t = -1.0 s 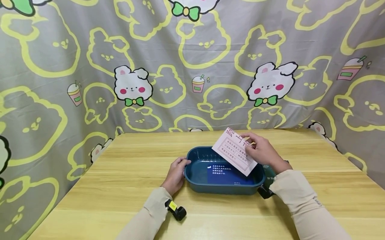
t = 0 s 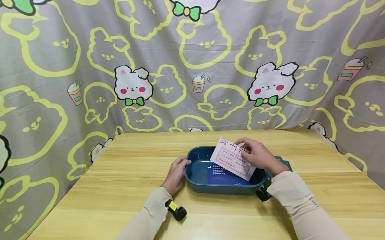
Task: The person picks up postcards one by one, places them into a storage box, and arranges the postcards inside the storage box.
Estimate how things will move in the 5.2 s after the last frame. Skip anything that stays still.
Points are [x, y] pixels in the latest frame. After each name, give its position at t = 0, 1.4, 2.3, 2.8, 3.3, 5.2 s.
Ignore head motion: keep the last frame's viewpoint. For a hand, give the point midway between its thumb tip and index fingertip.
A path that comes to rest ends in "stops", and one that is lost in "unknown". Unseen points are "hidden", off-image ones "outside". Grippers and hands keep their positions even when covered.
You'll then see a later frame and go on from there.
pink postcard with red lettering: [234, 159] [231, 168] [230, 170] [229, 172] stops
right hand: [240, 149] [234, 158] [233, 165] [232, 167] [232, 163] [284, 170]

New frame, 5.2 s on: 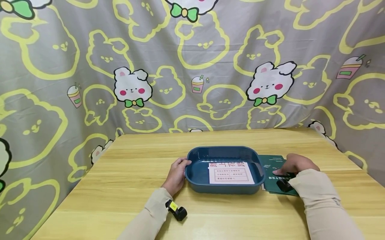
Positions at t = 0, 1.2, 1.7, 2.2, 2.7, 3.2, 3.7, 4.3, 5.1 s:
green postcard with planet drawing: [279, 172] hidden hidden hidden [269, 132] [268, 124] [259, 123] [248, 132] [241, 141]

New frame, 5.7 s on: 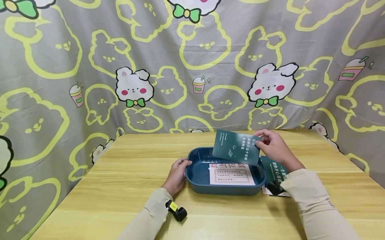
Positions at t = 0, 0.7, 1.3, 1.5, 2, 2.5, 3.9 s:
green postcard with planet drawing: [236, 147] [233, 156] [232, 163] [231, 164] [233, 170] [232, 170] [232, 173]
right hand: [256, 139] [250, 146] [246, 152] [245, 153] [245, 157] [246, 160] [244, 163]

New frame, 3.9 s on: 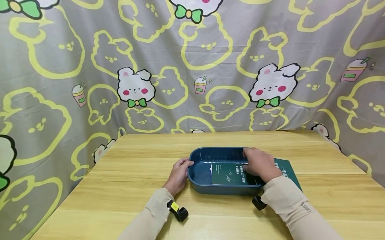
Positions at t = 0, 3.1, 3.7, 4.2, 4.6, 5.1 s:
green postcard with two-line white slogan: [286, 172] [283, 158] [284, 155] [283, 152] stops
right hand: [245, 163] [291, 149] [292, 144] [293, 142] [292, 140] [289, 138]

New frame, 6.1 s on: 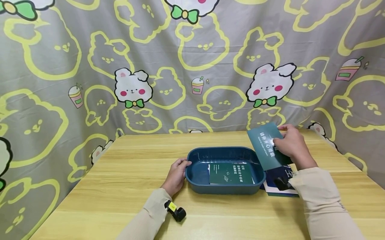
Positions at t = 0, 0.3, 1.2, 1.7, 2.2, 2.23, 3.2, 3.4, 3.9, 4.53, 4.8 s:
green postcard with two-line white slogan: [269, 146] [267, 147] [255, 148] [247, 151] [241, 154] [241, 154] [236, 165] [236, 166] [234, 170] stops
right hand: [280, 134] [276, 134] [261, 134] [252, 137] [245, 141] [244, 141] [234, 152] [232, 155] [230, 159] [230, 160] [231, 162]

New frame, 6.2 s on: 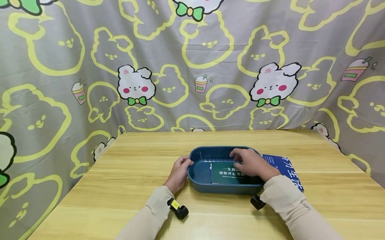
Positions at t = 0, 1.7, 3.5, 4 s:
blue postcard with large white characters: [284, 172] [284, 172] hidden [284, 163]
right hand: [234, 161] [284, 163] unknown

